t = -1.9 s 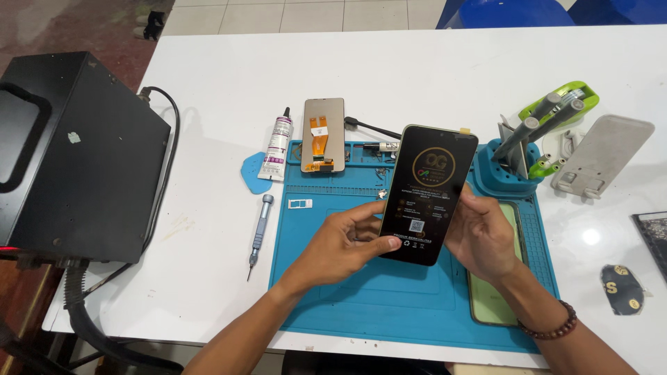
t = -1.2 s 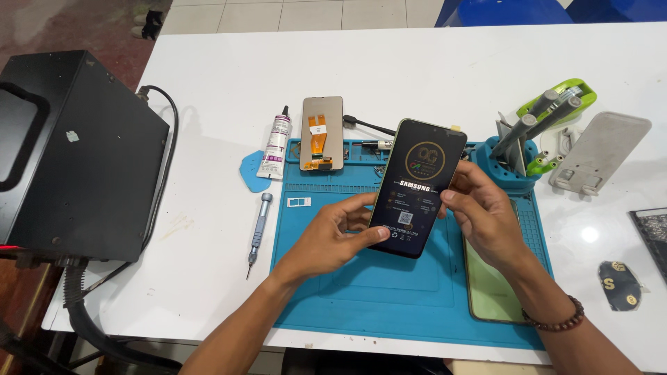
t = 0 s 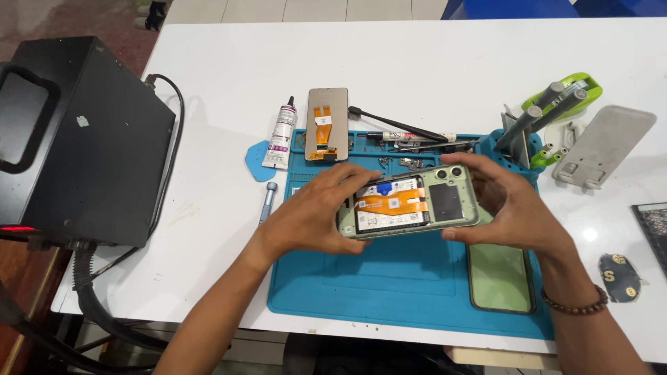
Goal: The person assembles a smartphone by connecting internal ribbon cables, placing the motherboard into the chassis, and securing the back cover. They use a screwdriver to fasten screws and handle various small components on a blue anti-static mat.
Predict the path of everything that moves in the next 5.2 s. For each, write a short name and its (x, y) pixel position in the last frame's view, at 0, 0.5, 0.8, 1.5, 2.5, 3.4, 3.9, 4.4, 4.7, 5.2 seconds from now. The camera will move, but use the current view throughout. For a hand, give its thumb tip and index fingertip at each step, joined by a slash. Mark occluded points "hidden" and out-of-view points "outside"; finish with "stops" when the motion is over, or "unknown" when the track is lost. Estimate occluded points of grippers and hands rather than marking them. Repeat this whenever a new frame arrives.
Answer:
green smartphone with open back: (409, 203) (392, 240) stops
blue-grey precision screwdriver: (266, 210) (266, 210) (266, 210) (246, 205) (312, 168) (292, 168) (304, 175) (306, 179) (310, 183) (319, 186)
left hand: (361, 248)/(376, 177) (357, 277)/(374, 212) (362, 277)/(372, 215) (293, 217)/(287, 206) (332, 168)/(293, 119) (326, 178)/(292, 137) (337, 188)/(319, 145) (339, 192)/(333, 150) (339, 202)/(336, 157) (338, 202)/(337, 159)
right hand: (446, 239)/(441, 162) (428, 286)/(435, 219) (426, 287)/(431, 214) (409, 219)/(403, 208) (365, 202)/(369, 196) (361, 202)/(365, 187) (352, 215)/(354, 194) (360, 214)/(354, 196) (375, 193)/(372, 182) (398, 203)/(397, 194)

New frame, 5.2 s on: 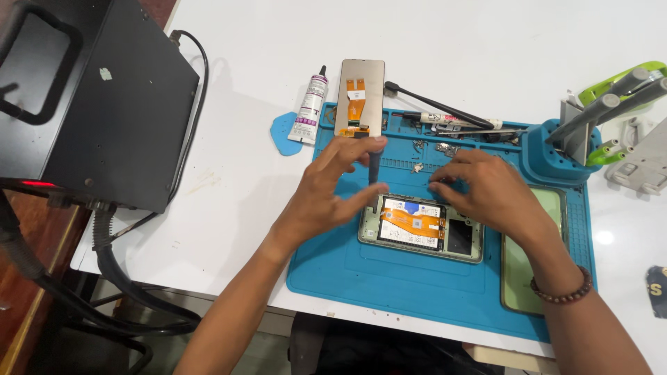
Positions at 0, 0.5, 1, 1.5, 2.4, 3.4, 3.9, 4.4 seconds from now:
blue-grey precision screwdriver: (374, 170) (372, 169) (375, 170) (379, 160) (455, 167) (476, 189) (482, 190) (486, 191)
left hand: (375, 186)/(381, 139) (374, 187)/(378, 139) (381, 189)/(385, 142) (385, 183)/(384, 129) (466, 191)/(450, 128) (466, 206)/(497, 163) (473, 208)/(510, 164) (472, 211)/(509, 173)
right hand: (437, 191)/(435, 181) (433, 184)/(443, 179) (443, 175)/(444, 162) (472, 198)/(472, 181) (471, 207)/(476, 190) (480, 217)/(477, 187) (487, 194)/(486, 177) (484, 197)/(477, 186)

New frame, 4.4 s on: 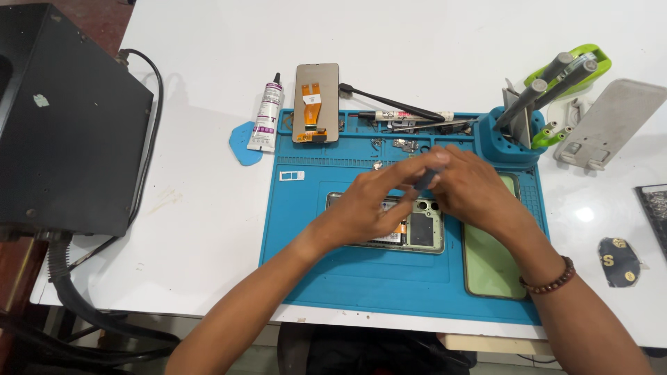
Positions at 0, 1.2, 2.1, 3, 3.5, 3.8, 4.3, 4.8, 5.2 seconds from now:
blue-grey precision screwdriver: (423, 181) (423, 182) (421, 183) (398, 159) (420, 172) (424, 175) (431, 184) (435, 183) (433, 172)
left hand: (416, 202)/(438, 162) (423, 206)/(439, 153) (424, 208)/(435, 157) (411, 182)/(382, 123) (424, 195)/(423, 142) (424, 198)/(432, 148) (424, 200)/(444, 156) (437, 206)/(450, 158) (435, 190)/(447, 141)
right hand: (436, 187)/(428, 177) (435, 187)/(431, 179) (433, 191)/(435, 172) (428, 199)/(433, 176) (435, 207)/(433, 178) (438, 207)/(434, 178) (438, 205)/(437, 175) (431, 201)/(429, 165) (429, 206)/(420, 180)

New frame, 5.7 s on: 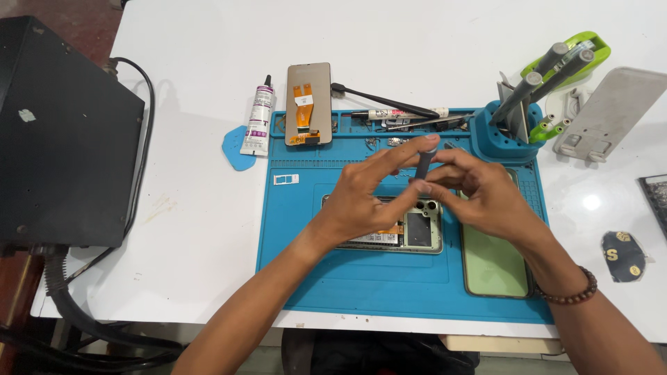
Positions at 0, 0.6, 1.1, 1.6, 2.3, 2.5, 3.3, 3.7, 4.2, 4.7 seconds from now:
blue-grey precision screwdriver: (422, 168) (432, 176) (435, 174) (431, 174) (428, 169) (428, 170) (350, 105) (324, 117) (313, 121) (282, 145)
left hand: (426, 193)/(430, 138) (429, 191)/(444, 148) (437, 200)/(454, 145) (432, 197)/(446, 143) (431, 196)/(443, 139) (430, 197)/(446, 139) (365, 132)/(324, 58) (341, 137)/(290, 73) (334, 143)/(285, 79) (303, 166)/(248, 103)
right hand: (427, 191)/(423, 165) (425, 195)/(425, 182) (432, 266)/(420, 175) (430, 268)/(422, 184) (432, 269)/(429, 195) (431, 268)/(426, 190) (417, 261)/(414, 192) (414, 251)/(405, 188) (391, 182)/(376, 175) (351, 192)/(359, 183)

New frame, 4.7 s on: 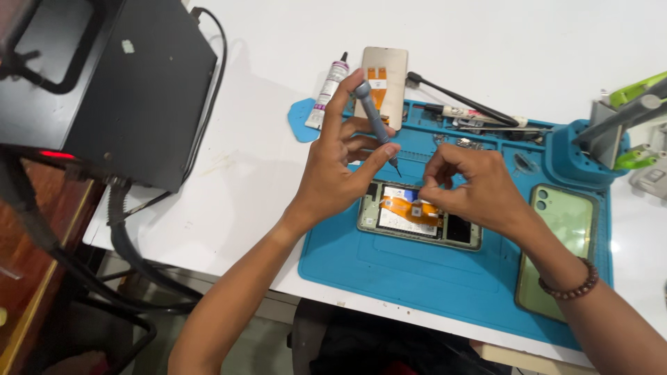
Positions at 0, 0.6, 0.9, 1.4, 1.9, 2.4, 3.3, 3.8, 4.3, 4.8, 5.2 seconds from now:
blue-grey precision screwdriver: (377, 125) (355, 150) (360, 153) (365, 155) (368, 163) (368, 167) (368, 174) (372, 179) (367, 181) (360, 172) (353, 159)
left hand: (391, 151)/(354, 75) (374, 174)/(328, 108) (377, 179)/(337, 112) (376, 183)/(347, 117) (374, 190)/(372, 134) (365, 192)/(373, 139) (373, 195)/(371, 142) (379, 194)/(383, 147) (378, 199)/(381, 151) (371, 192)/(365, 139) (370, 183)/(340, 116)
right hand: (424, 188)/(434, 180) (395, 201)/(399, 179) (397, 199)/(401, 178) (390, 199)/(398, 181) (390, 206)/(388, 189) (388, 199)/(393, 182) (462, 179)/(457, 167) (454, 179)/(463, 172) (420, 196)/(425, 188) (387, 209)/(387, 187) (386, 206)/(388, 182)

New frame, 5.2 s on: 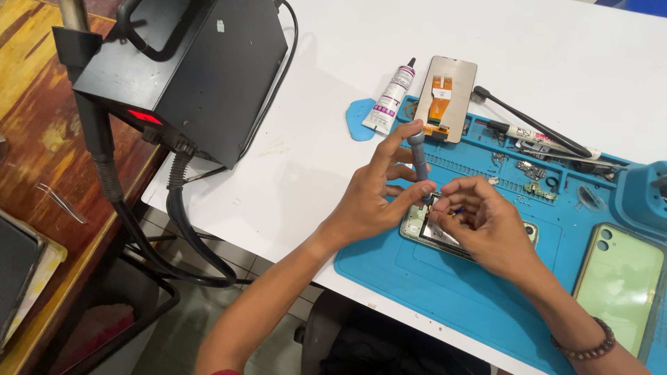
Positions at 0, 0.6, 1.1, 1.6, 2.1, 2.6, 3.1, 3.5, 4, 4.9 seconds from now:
blue-grey precision screwdriver: (420, 164) (423, 167) (427, 167) (424, 174) (421, 182) (426, 192) (426, 195) (428, 194) (422, 192) (424, 185)
left hand: (432, 190)/(415, 120) (432, 191)/(416, 125) (434, 196)/(424, 129) (429, 203)/(424, 139) (425, 205)/(429, 150) (422, 215)/(436, 163) (418, 213)/(442, 168) (421, 216)/(445, 171) (421, 214)/(433, 162) (429, 210)/(426, 152)
right hand: (437, 217)/(442, 194) (431, 220)/(437, 195) (435, 220)/(441, 195) (429, 222)/(438, 202) (432, 224)/(432, 208) (441, 220)/(447, 202) (505, 200)/(504, 190) (508, 203)/(512, 199) (502, 198)/(509, 196) (434, 232)/(434, 216)

